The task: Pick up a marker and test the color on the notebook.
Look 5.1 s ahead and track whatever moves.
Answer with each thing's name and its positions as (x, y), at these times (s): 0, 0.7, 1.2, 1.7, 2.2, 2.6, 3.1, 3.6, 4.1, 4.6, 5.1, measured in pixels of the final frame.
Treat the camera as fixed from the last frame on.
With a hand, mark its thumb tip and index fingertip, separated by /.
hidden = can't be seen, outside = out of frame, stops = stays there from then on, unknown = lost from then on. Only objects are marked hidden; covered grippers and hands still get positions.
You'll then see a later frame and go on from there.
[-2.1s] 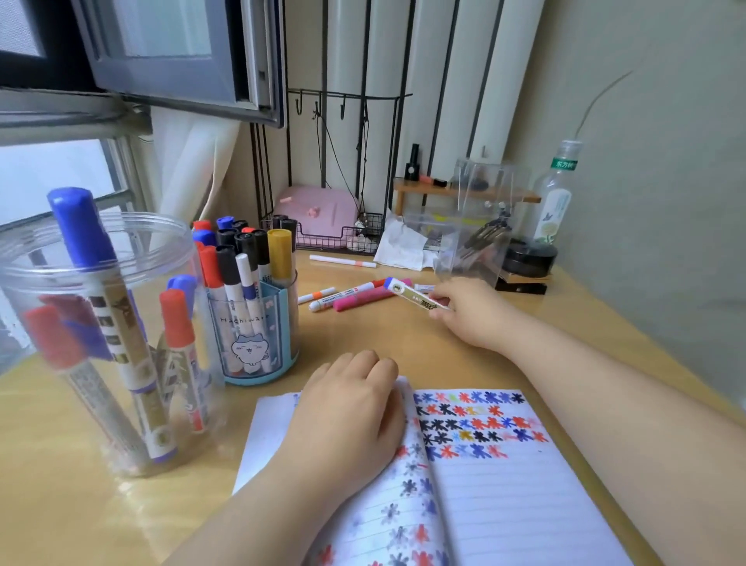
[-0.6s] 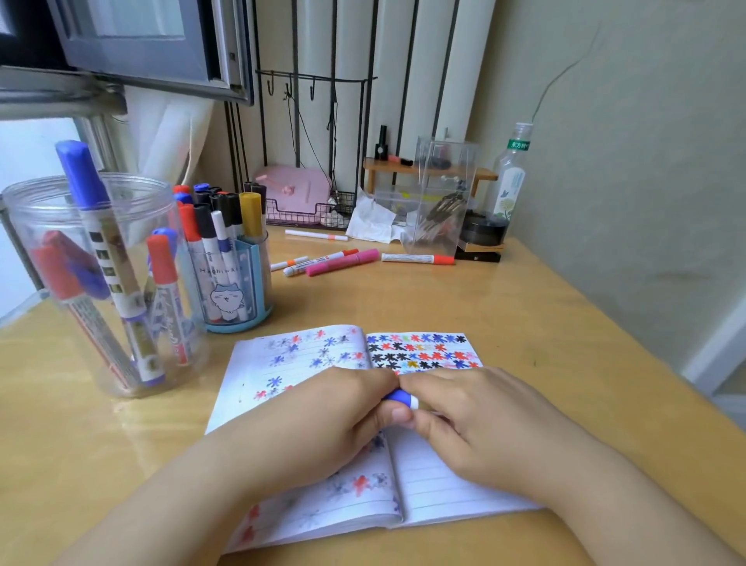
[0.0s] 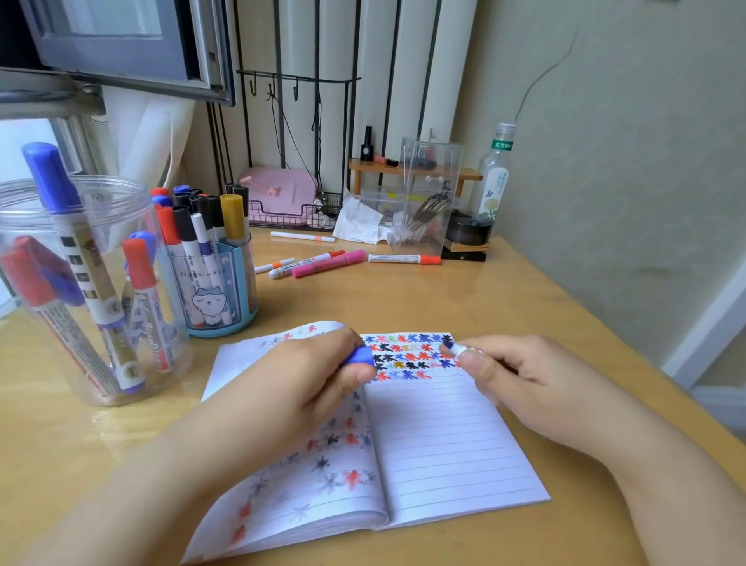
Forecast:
white and gold marker with blue end: (464, 351) (501, 318) (489, 341) (491, 342) (489, 343) (492, 341) (508, 344) (481, 359) (450, 335) (388, 314) (136, 157)
blue marker cap: (360, 356) (376, 400) (380, 411) (378, 413) (378, 414) (374, 403) (377, 361) (397, 378) (388, 358) (360, 307) (156, 101)
left hand: (375, 368)/(347, 384) (392, 416)/(379, 409) (400, 428)/(386, 417) (400, 427)/(386, 416) (402, 427)/(386, 419) (398, 416)/(387, 408) (384, 358)/(384, 371) (409, 385)/(400, 390) (395, 349)/(391, 369) (324, 323)/(309, 318) outside
right hand: (456, 342)/(482, 387) (452, 336)/(446, 327) (438, 351)/(458, 364) (441, 355)/(463, 368) (442, 357)/(463, 369) (446, 352)/(467, 366) (457, 335)/(465, 349) (437, 350)/(457, 374) (402, 345)/(398, 372) (372, 329)/(365, 312) (89, 109)/(100, 137)

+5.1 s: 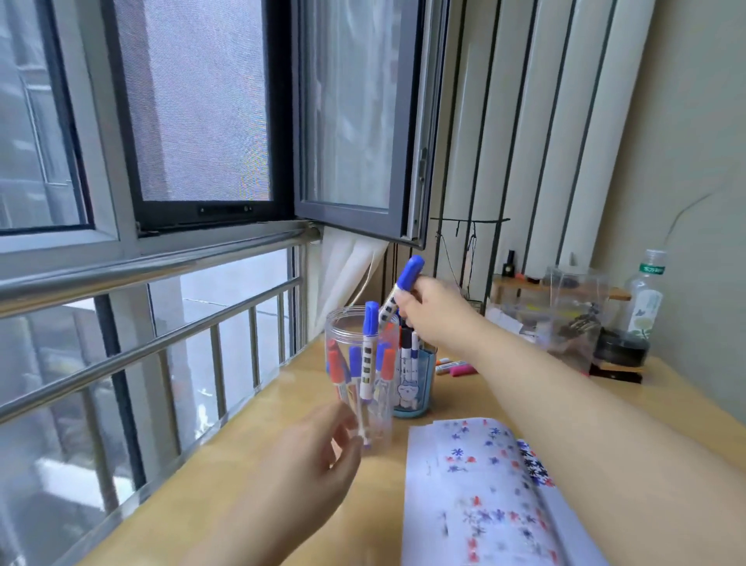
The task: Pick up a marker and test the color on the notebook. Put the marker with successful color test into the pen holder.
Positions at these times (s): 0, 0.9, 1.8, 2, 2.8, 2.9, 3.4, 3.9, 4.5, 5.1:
white and gold marker with blue end: (393, 301) (378, 400) stops
blue marker cap: (410, 272) (376, 359) stops
red and white whiteboard marker: (547, 372) (547, 372) (536, 372) (538, 376) (604, 442) (587, 463) (577, 488) (602, 499) (606, 483) (670, 491)
red marker cap: (580, 377) (580, 377) hidden hidden (545, 448) (547, 466) (552, 486) (566, 492) (543, 453) (544, 493)
left hand: (363, 433)/(360, 439) (527, 415)/(520, 410) (532, 427)/(532, 427) (532, 427)/(533, 427) (567, 437)/(550, 449) (570, 464)/(548, 473) (589, 475)/(568, 478) (595, 492)/(560, 501) (566, 459)/(554, 468) (570, 505)/(559, 499)
right hand: (394, 286)/(393, 299) (559, 416)/(551, 417) (561, 373)/(552, 367) (554, 377)/(551, 372) (599, 444)/(619, 461) (586, 476)/(586, 460) (564, 503)/(571, 509) (585, 501)/(564, 496) (598, 480)/(588, 502) (639, 455)/(613, 443)

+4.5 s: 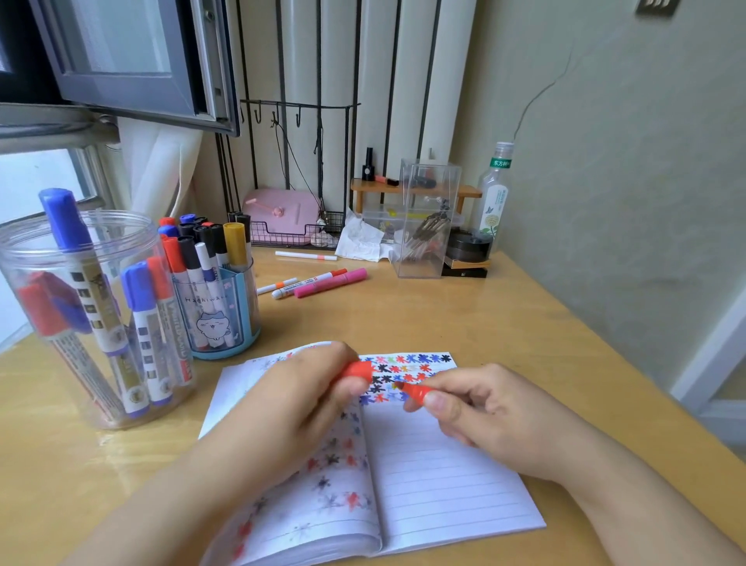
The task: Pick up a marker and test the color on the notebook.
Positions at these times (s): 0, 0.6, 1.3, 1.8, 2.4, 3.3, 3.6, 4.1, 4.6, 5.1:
red and white whiteboard marker: (420, 394) (487, 384) (510, 348) (503, 357) (504, 357) (514, 355) (493, 367) (480, 379) (433, 344) (304, 324)
red marker cap: (357, 372) (365, 415) (368, 427) (370, 431) (368, 431) (368, 388) (370, 379) (398, 402) (370, 367) (281, 301)
left hand: (372, 378)/(360, 392) (381, 428)/(377, 420) (386, 441)/(376, 437) (387, 445)/(380, 433) (387, 444)/(379, 434) (386, 387)/(376, 405) (379, 374)/(375, 393) (410, 409)/(396, 426) (384, 367)/(373, 390) (199, 350)/(190, 339)
right hand: (414, 391)/(406, 416) (464, 350)/(439, 343) (456, 363)/(462, 369) (451, 365)/(475, 381) (456, 372)/(481, 383) (441, 351)/(448, 355) (431, 364)/(454, 379) (414, 376)/(445, 396) (392, 370)/(404, 394) (271, 332)/(272, 331)

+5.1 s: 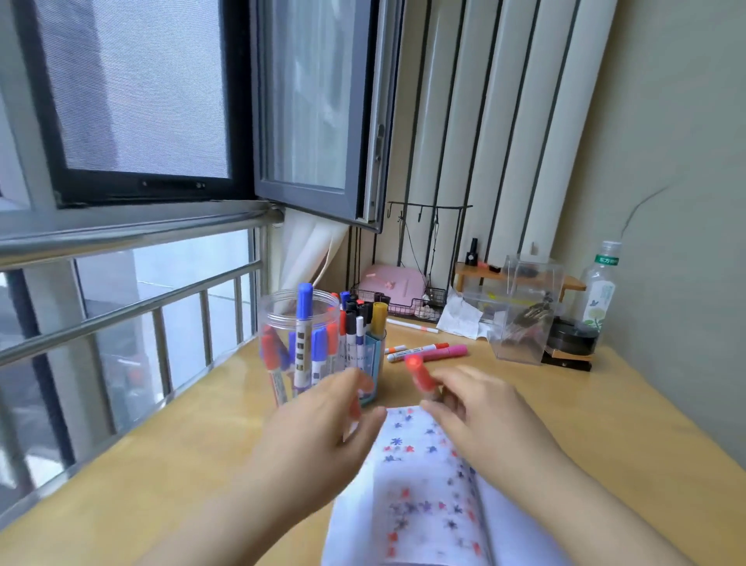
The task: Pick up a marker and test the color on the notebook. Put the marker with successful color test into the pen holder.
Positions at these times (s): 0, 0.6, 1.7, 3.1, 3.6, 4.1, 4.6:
red and white whiteboard marker: (431, 392) (331, 302) (310, 393) stops
red marker cap: (420, 372) (341, 278) (308, 348) stops
pink marker: (443, 354) (443, 354) (443, 354) (526, 437) (515, 482) (541, 491) (627, 485)
pink marker cap: (458, 350) (458, 350) (458, 350) (482, 436) (494, 466) (506, 471) (485, 472)
left hand: (388, 402)/(378, 393) (251, 417)/(245, 415) (424, 410)/(417, 412) (498, 425)/(487, 430) (506, 462)/(493, 466) (527, 472)/(502, 473) (508, 482)/(501, 469)
right hand: (420, 396)/(420, 395) (326, 285)/(328, 292) (473, 379)/(466, 364) (525, 436)/(542, 465) (505, 472)/(492, 455) (512, 478)/(498, 454) (589, 433)/(573, 417)

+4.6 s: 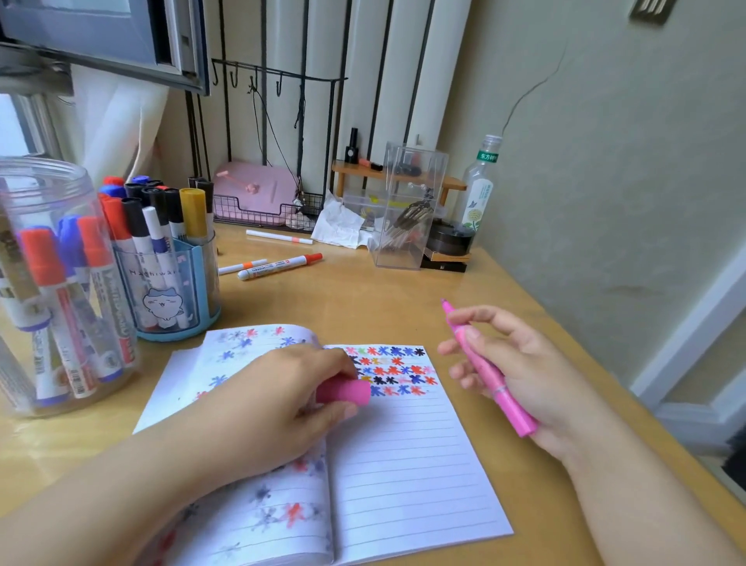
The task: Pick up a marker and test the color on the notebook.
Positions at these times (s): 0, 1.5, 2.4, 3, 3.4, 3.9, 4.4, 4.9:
pink marker: (492, 376) (493, 348) (459, 352) (446, 352) (443, 360) (573, 306) hidden hidden
pink marker cap: (346, 392) (353, 410) (368, 376) (370, 371) (377, 377) (461, 320) outside hidden
left hand: (362, 406)/(359, 389) (372, 422)/(369, 400) (380, 386)/(370, 395) (379, 379)/(376, 380) (381, 385)/(364, 393) (461, 361)/(440, 323) unknown
right hand: (460, 331)/(444, 315) (442, 358)/(461, 371) (403, 349)/(429, 367) (436, 325)/(444, 344) (423, 333)/(453, 363) (551, 267)/(574, 308) unknown

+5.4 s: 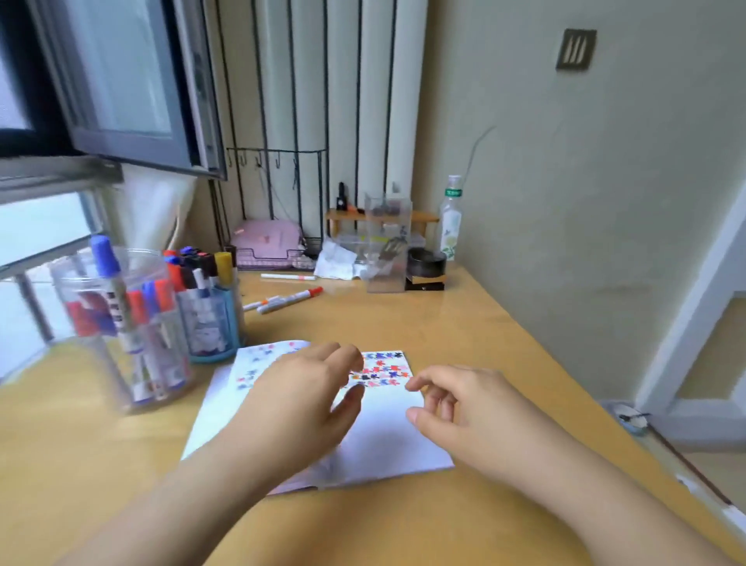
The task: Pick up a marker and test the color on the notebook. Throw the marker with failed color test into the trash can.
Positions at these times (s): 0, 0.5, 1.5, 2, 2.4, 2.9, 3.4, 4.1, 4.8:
white marker with red end: (290, 300) (290, 300) (300, 321) (312, 330) (337, 355) (326, 337) (326, 342) (321, 350) (349, 356)
left hand: (362, 388)/(358, 383) (282, 352)/(282, 351) (279, 352)/(277, 357) (284, 349)/(286, 340) (311, 356)/(313, 351) (292, 351)/(299, 335) (287, 349)/(288, 346) (271, 366)/(286, 350) (319, 360)/(324, 355)
right hand: (405, 408)/(400, 392) (326, 321)/(320, 305) (320, 306)/(307, 306) (316, 334)/(320, 333) (338, 359)/(338, 353) (358, 312)/(323, 317) (365, 336)/(360, 334) (345, 361)/(339, 335) (320, 350)/(313, 339)

